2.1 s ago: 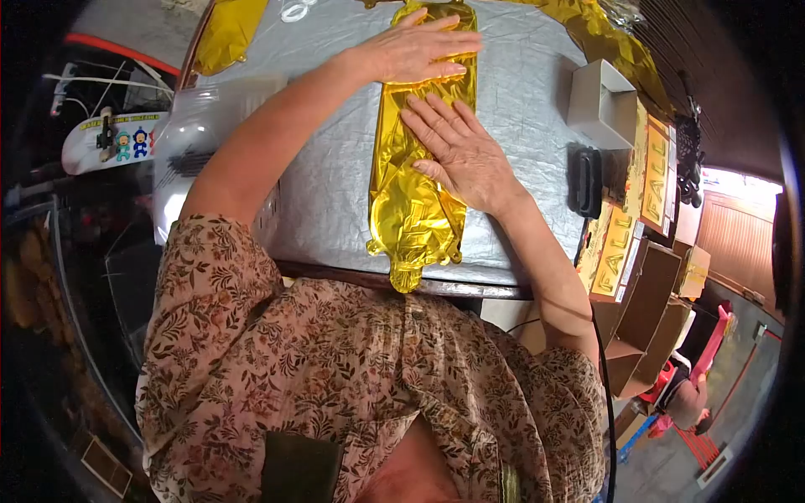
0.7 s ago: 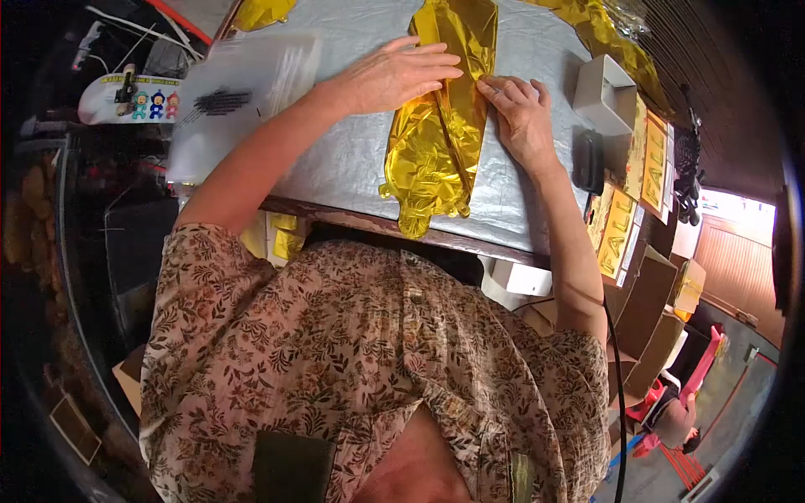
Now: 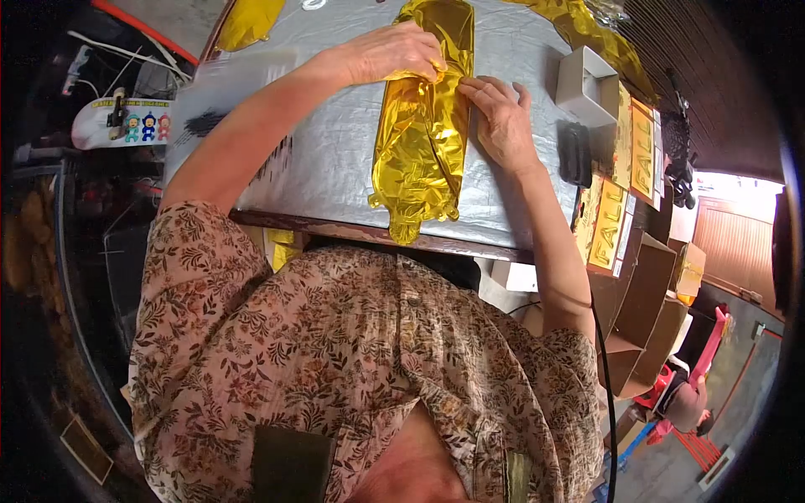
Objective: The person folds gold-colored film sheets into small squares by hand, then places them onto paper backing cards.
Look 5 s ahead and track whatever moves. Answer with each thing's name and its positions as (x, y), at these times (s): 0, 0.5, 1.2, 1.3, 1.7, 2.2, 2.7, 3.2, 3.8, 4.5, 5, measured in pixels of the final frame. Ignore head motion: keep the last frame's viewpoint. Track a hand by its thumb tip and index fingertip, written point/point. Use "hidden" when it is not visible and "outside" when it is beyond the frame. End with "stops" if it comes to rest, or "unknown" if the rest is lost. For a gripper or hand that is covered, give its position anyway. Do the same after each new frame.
left hand: (419, 76)/(436, 78) (435, 73)/(449, 69) (425, 27)/(434, 20) (418, 29)/(428, 22) (401, 30)/(412, 29) (463, 51)/(472, 47) (464, 63)/(468, 53) (464, 59)/(464, 51) (463, 62)/(468, 54) (460, 47)/(466, 43) (455, 44)/(470, 31)
right hand: (483, 106)/(461, 85) (446, 107)/(463, 113) (449, 119)/(457, 116) (447, 123)/(453, 116) (440, 133)/(440, 109) (438, 134)/(435, 108) (430, 123)/(432, 100) (385, 145)/(379, 104) (407, 166)/(389, 143) (390, 108)/(427, 69) (393, 111)/(430, 72)

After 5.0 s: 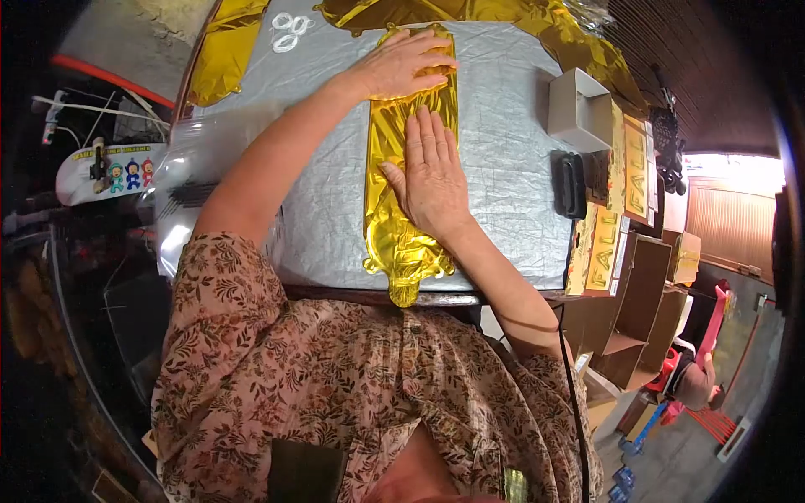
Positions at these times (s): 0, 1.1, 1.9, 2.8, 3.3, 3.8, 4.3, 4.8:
gold foil balloon sheet: (411, 138) (415, 140) (415, 150) (415, 153) (417, 154) (418, 154) (417, 96) (419, 96)
left hand: (440, 79)/(455, 61) (419, 51)/(426, 19) (457, 89)/(454, 42) (394, 122)/(421, 89) (380, 168)/(419, 155) (394, 170)/(427, 142) (392, 113)/(379, 132) (400, 101)/(384, 112)
right hand: (382, 166)/(417, 118) (389, 167)/(421, 121) (385, 179)/(397, 132) (472, 159)/(453, 145) (474, 157)/(456, 146) (473, 153)/(454, 141) (454, 143)/(455, 135) (452, 149)/(455, 141)

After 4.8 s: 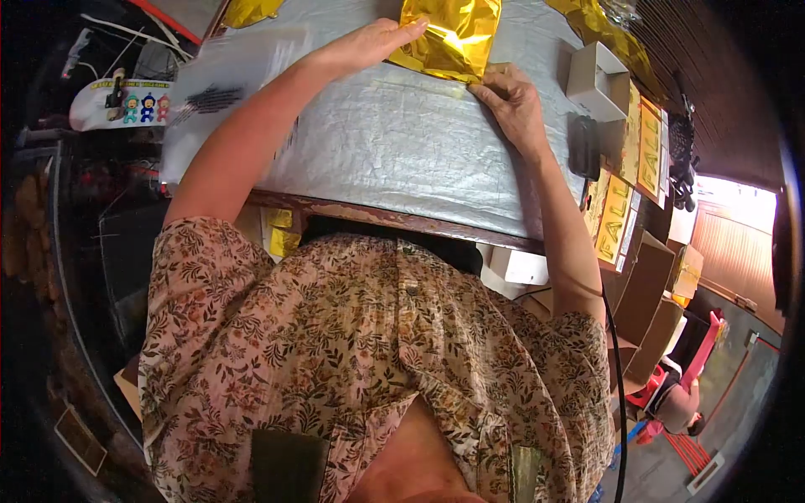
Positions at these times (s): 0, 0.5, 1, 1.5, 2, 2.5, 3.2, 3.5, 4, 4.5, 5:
left hand: (431, 29)/(412, 48) (411, 68)/(405, 58) (403, 68)/(395, 62) (399, 70)/(385, 72) (400, 69)/(385, 73) (399, 74)/(381, 80) stops
right hand: (474, 89)/(478, 83) (474, 83)/(476, 86) (474, 90)/(479, 88) (474, 91)/(477, 95) (472, 87)/(477, 91) (474, 81)/(478, 89) (473, 23)/(486, 46) (472, 28)/(476, 38) (474, 22)/(480, 36) (475, 21)/(479, 27) (478, 28)/(480, 33)

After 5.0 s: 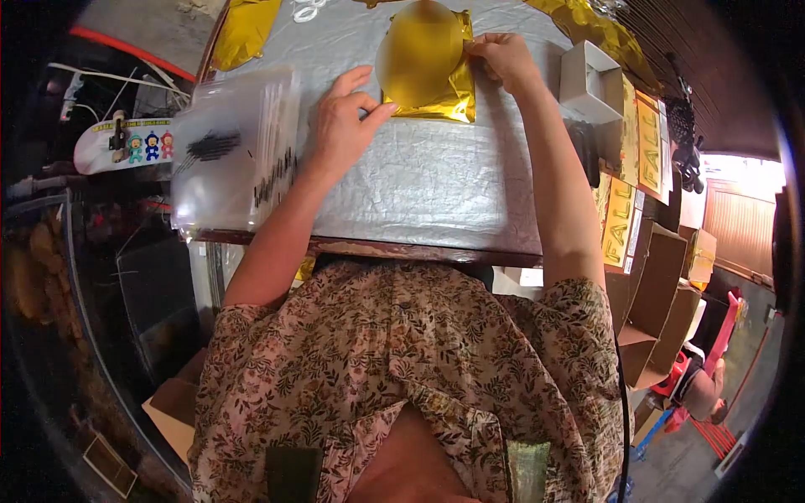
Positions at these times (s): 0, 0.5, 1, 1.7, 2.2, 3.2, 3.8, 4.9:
gold foil balloon sheet: (429, 65) (425, 67) (424, 65) (428, 65) (432, 69) (433, 65) (422, 14) (443, 130)
right hand: (462, 43)/(464, 48) (415, 70)/(441, 35) (414, 75)/(451, 47) (423, 57)/(460, 37) (449, 45)/(473, 23) (464, 41)/(471, 46) (495, 35)/(489, 32) (486, 163)/(476, 151)

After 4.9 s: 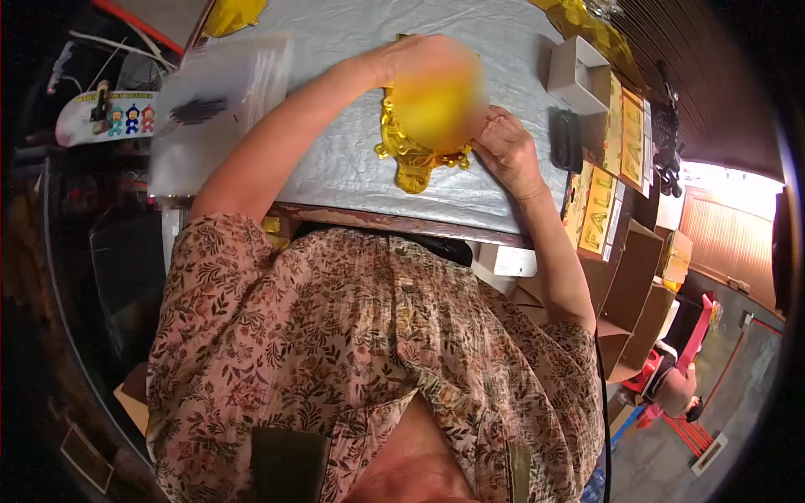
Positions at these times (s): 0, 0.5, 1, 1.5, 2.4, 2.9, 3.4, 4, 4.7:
left hand: (451, 75)/(471, 72) (448, 79)/(465, 76) (450, 61)/(475, 49) (387, 64)/(383, 69) (395, 72)/(394, 70) (404, 79)/(405, 73) (410, 85)/(406, 77) (409, 87)/(400, 78) (401, 88)/(403, 78)
right hand: (473, 140)/(464, 127) (476, 144)/(465, 131) (453, 97)/(445, 89) (448, 100)/(444, 91) (422, 105)/(422, 84) (421, 110)/(414, 89) (430, 113)/(416, 97) (439, 122)/(410, 111) (434, 129)/(408, 116)

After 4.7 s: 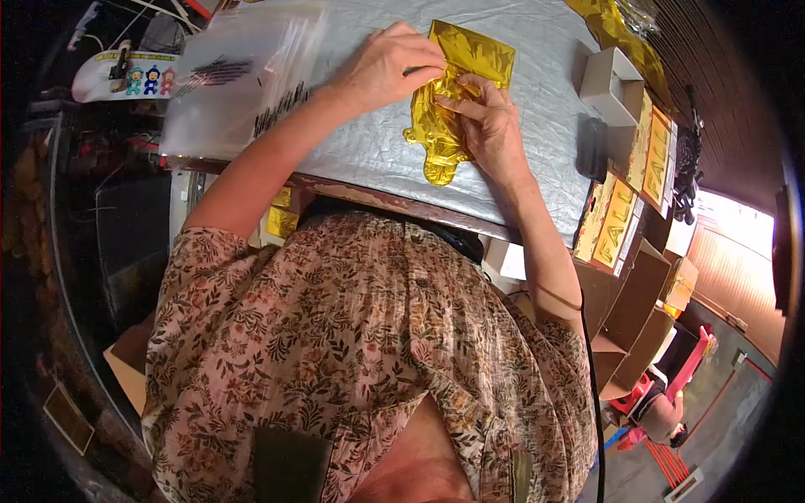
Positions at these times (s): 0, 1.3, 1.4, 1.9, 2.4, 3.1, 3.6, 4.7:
left hand: (436, 72)/(439, 61) (444, 70)/(462, 41) (467, 57)/(497, 34) (498, 90)/(524, 78) (494, 93)/(523, 78) (492, 92)/(523, 78) (494, 91)/(523, 80) (388, 66)/(399, 56)
right hand: (465, 118)/(440, 101) (453, 123)/(437, 101) (452, 123)/(437, 102) (454, 130)/(436, 103) (531, 128)/(514, 102) (449, 134)/(434, 102) (537, 126)/(514, 98) (515, 123)/(501, 106)

